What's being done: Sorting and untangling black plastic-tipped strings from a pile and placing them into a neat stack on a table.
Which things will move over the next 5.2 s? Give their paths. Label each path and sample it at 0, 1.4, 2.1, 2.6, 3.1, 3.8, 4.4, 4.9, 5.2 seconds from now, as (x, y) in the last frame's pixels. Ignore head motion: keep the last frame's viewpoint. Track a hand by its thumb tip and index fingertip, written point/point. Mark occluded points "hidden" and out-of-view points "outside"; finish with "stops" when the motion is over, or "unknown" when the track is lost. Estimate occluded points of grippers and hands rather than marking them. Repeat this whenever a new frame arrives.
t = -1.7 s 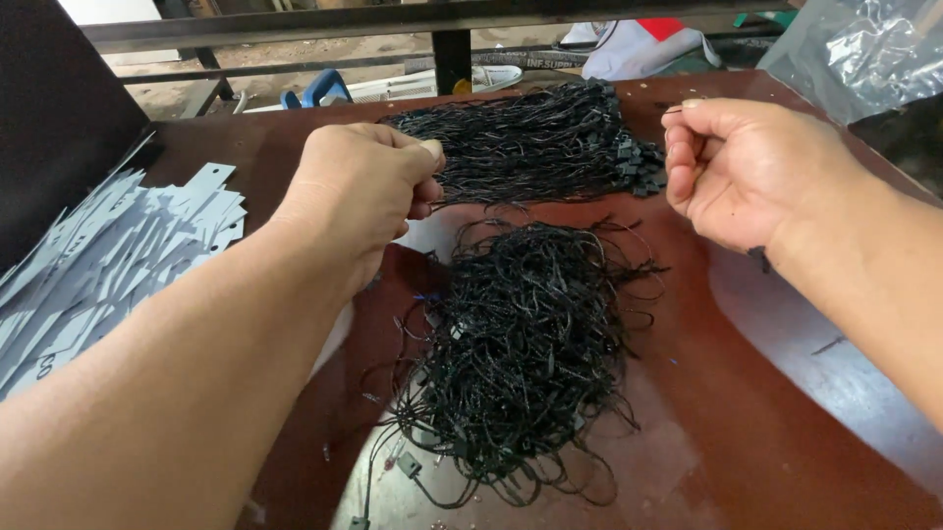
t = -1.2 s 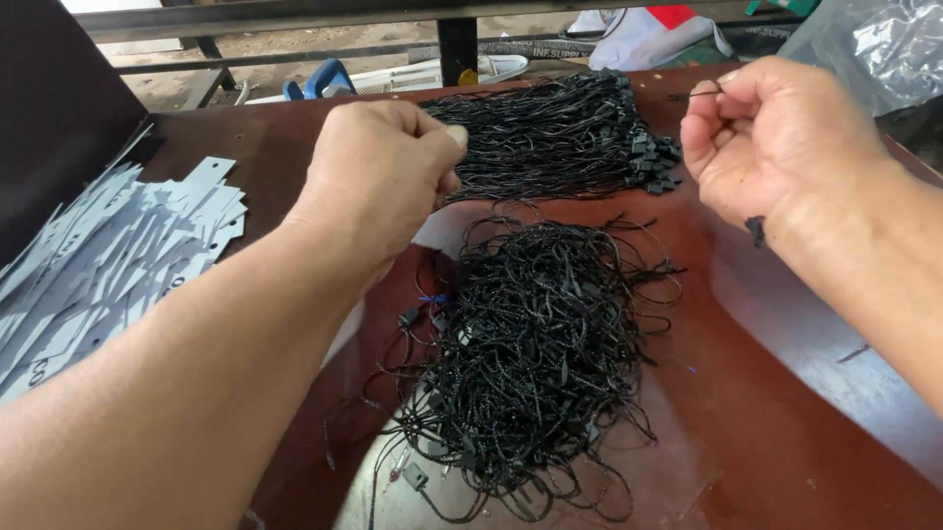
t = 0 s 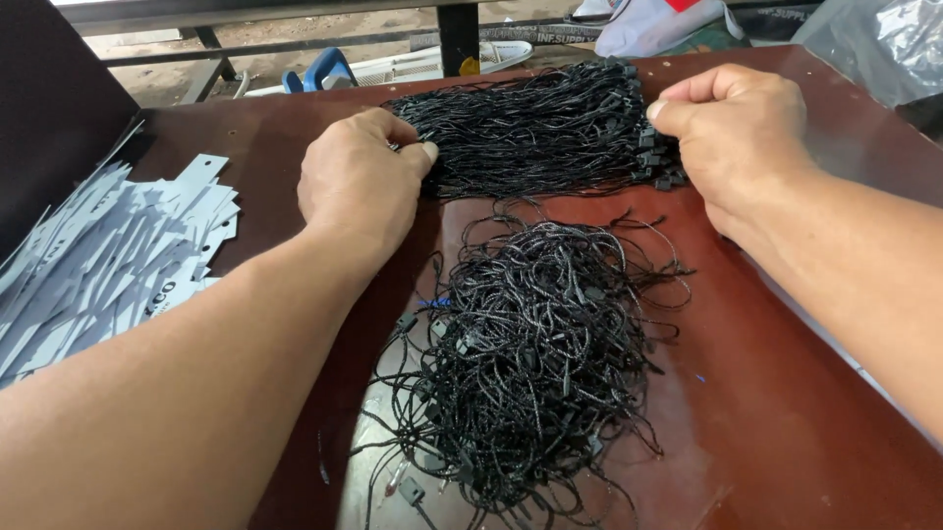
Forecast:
tangled pile of black strings: (528, 361) (538, 385) (513, 361) (514, 366) (526, 373) (519, 387) (546, 394) (514, 352) (514, 352)
black plastic-tipped string: hidden hidden hidden hidden (515, 239) (629, 189) (637, 235) (628, 226) (674, 194)
left hand: (428, 149)/(418, 148) (521, 286)/(498, 282) (431, 222)/(449, 236) (457, 269)/(473, 229) (473, 268)/(487, 244) (573, 212)/(546, 260) (624, 251)/(615, 257) (624, 262)/(611, 169) (630, 211)/(621, 238)
right hand: (654, 114)/(658, 110) (606, 255)/(610, 262) (659, 215)/(638, 184) (561, 227)/(542, 221) (527, 234)/(523, 242) (695, 162)/(671, 161) (679, 217)/(675, 214) (678, 232)/(674, 212) (726, 195)/(724, 163)

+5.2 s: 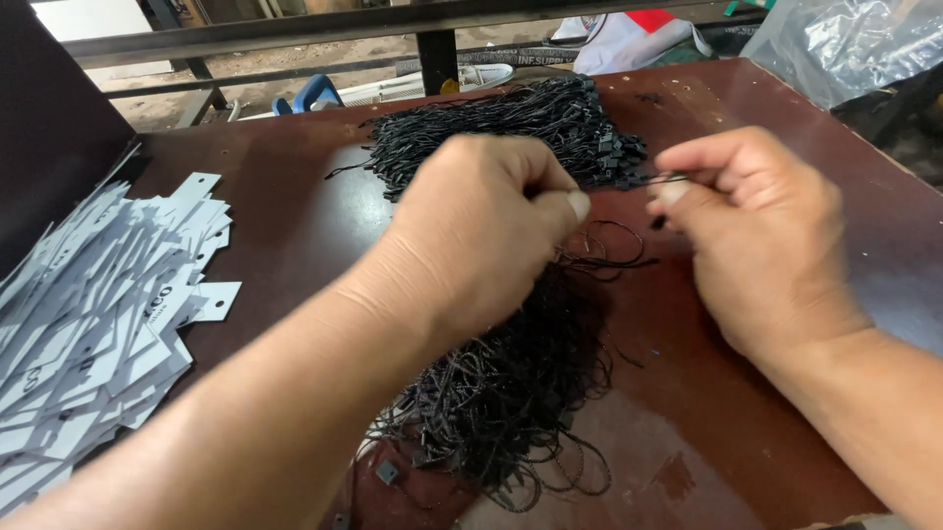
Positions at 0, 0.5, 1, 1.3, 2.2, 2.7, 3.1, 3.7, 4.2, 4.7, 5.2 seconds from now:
tangled pile of black strings: (504, 375) (504, 375) (504, 375) (504, 375) (504, 375) (504, 375) (504, 375) (504, 375) (504, 375) (479, 341) (490, 332)
black plastic-tipped string: (619, 187) (625, 219) (609, 185) (546, 174) (541, 172) (505, 137) (503, 139) (505, 140) hidden hidden hidden
left hand: (578, 202)/(572, 226) (485, 220)/(512, 212) (560, 179)/(558, 206) (431, 159)/(435, 193) (432, 167)/(428, 203) (378, 152)/(383, 170) (384, 155)/(388, 168) (374, 156)/(388, 170) (373, 139)/(377, 144) (479, 216)/(459, 243) (469, 227)/(457, 247)
right hand: (668, 188)/(664, 160) (677, 185)/(662, 167) (660, 178)/(651, 195) (674, 187)/(661, 203) (664, 158)/(650, 169) (639, 113)/(625, 122) (630, 114)/(615, 122) (645, 114)/(620, 116) (572, 273)/(567, 261) (577, 244)/(575, 249) (583, 228)/(579, 232)

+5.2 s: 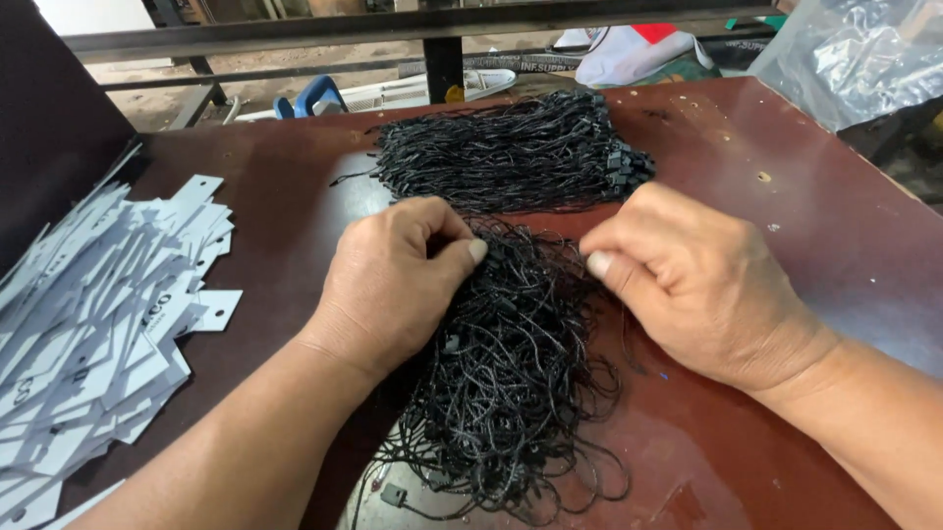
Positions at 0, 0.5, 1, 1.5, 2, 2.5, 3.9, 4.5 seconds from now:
black plastic-tipped string: hidden hidden hidden (540, 236) (581, 235) (543, 161) (577, 196) (616, 213)
left hand: (476, 243)/(463, 263) (454, 248)/(479, 235) (460, 254)/(476, 237) (460, 254)/(481, 243) (466, 211)/(446, 182) (516, 186)/(516, 207) (498, 189)/(495, 200) (558, 251)/(522, 269)
right hand: (594, 251)/(589, 254) (591, 258)/(609, 275) (535, 220)/(515, 209) (550, 211)/(556, 223) (599, 183)/(593, 172) (562, 142)/(564, 128) (670, 191)/(665, 192) (692, 173)/(693, 170)

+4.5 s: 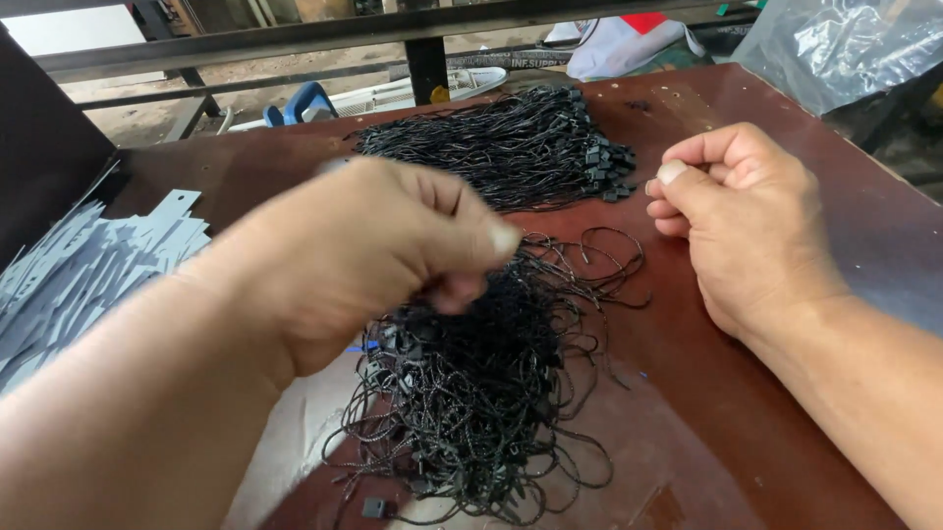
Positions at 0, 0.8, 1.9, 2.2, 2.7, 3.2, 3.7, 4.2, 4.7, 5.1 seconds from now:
tangled pile of black strings: (469, 375) (469, 375) (469, 375) (469, 375) (469, 375) (469, 375) (495, 340) (508, 337) (486, 342) (508, 324)
black plastic-tipped string: (586, 209) (521, 175) (498, 160) (498, 161) (501, 159) hidden hidden hidden hidden hidden
left hand: (522, 251)/(483, 271) (377, 179)/(371, 206) (385, 182)/(388, 192) (384, 181)/(387, 193) (388, 177)/(383, 198) (425, 259)/(426, 288) (448, 308)/(410, 258) (448, 308)/(429, 312) (404, 216)/(397, 265) (444, 343)/(469, 293)
right hand: (667, 164)/(668, 162) (660, 168)/(662, 169) (617, 133)/(609, 135) (616, 137)/(608, 142) (622, 134)/(608, 140) (530, 309)/(528, 291) (596, 271)/(548, 263) (565, 258)/(546, 243) (558, 257)/(566, 253) (560, 276)/(550, 273)

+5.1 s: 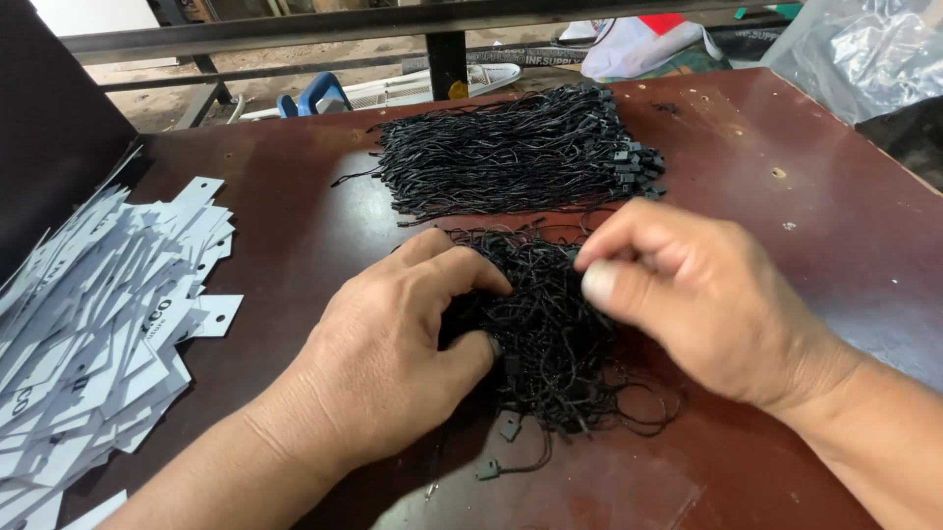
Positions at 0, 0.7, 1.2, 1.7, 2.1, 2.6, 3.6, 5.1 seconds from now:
tangled pile of black strings: (538, 327) (557, 356) (563, 360) (565, 364) (571, 363) (570, 366) (522, 347) (522, 347)
black plastic-tipped string: hidden (586, 253) (598, 242) (586, 249) (586, 251) (627, 231) (626, 178) (523, 147)
left hand: (474, 344)/(500, 294) (565, 255)/(574, 190) (589, 254)/(577, 280) (569, 263)/(562, 282) (586, 267)/(571, 272) (588, 258)/(580, 251) (608, 200)/(578, 237) (404, 156)/(400, 175)
right hand: (594, 280)/(582, 277) (587, 264)/(596, 255) (617, 245)/(600, 227) (607, 248)/(607, 227) (603, 241)/(607, 252) (669, 205)/(655, 207) (661, 142)/(649, 132) (647, 133)/(641, 139)

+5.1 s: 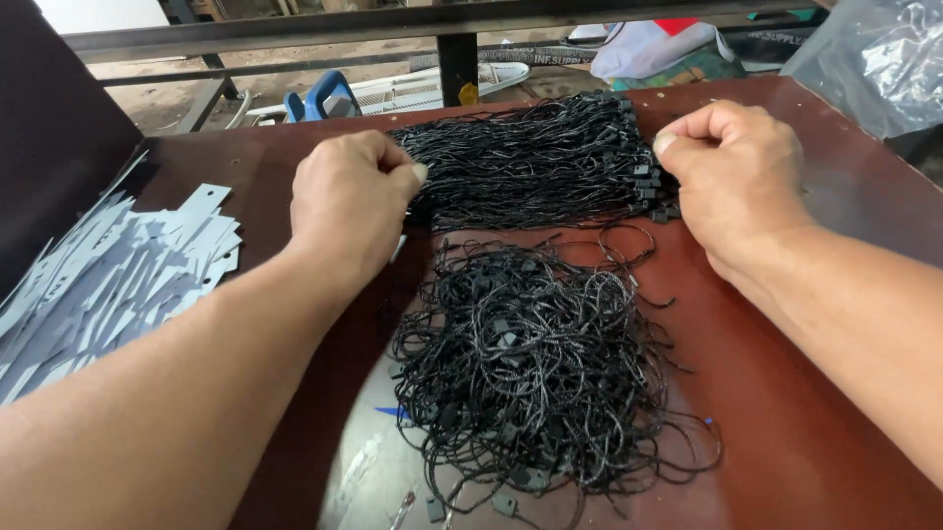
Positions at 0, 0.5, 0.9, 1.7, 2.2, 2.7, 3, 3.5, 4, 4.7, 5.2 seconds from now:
tangled pile of black strings: (530, 365) (530, 365) (530, 365) (549, 372) (552, 374) (568, 362) (572, 366) (602, 392) (580, 436) (599, 465) (602, 459)
black plastic-tipped string: hidden hidden hidden hidden hidden (624, 298) (652, 288) (635, 267) (662, 247) (657, 254) (689, 283)
left hand: (416, 168)/(412, 187) (421, 178)/(422, 193) (399, 155)/(406, 171) (525, 285)/(491, 303) (528, 283)/(502, 286) (547, 321)/(524, 312) (556, 325)/(526, 307) (625, 310)/(586, 242) (663, 310)/(657, 334) (669, 293)/(656, 319) (649, 383)/(625, 405)
right hand: (669, 146)/(662, 152) (660, 156)/(652, 157) (687, 153)/(672, 136) (622, 345)/(631, 316) (623, 334)/(655, 348) (640, 299)/(648, 296) (661, 273)/(661, 257) (660, 263)/(644, 251) (710, 142)/(713, 159) (707, 220)/(694, 230) (775, 182)/(757, 192)

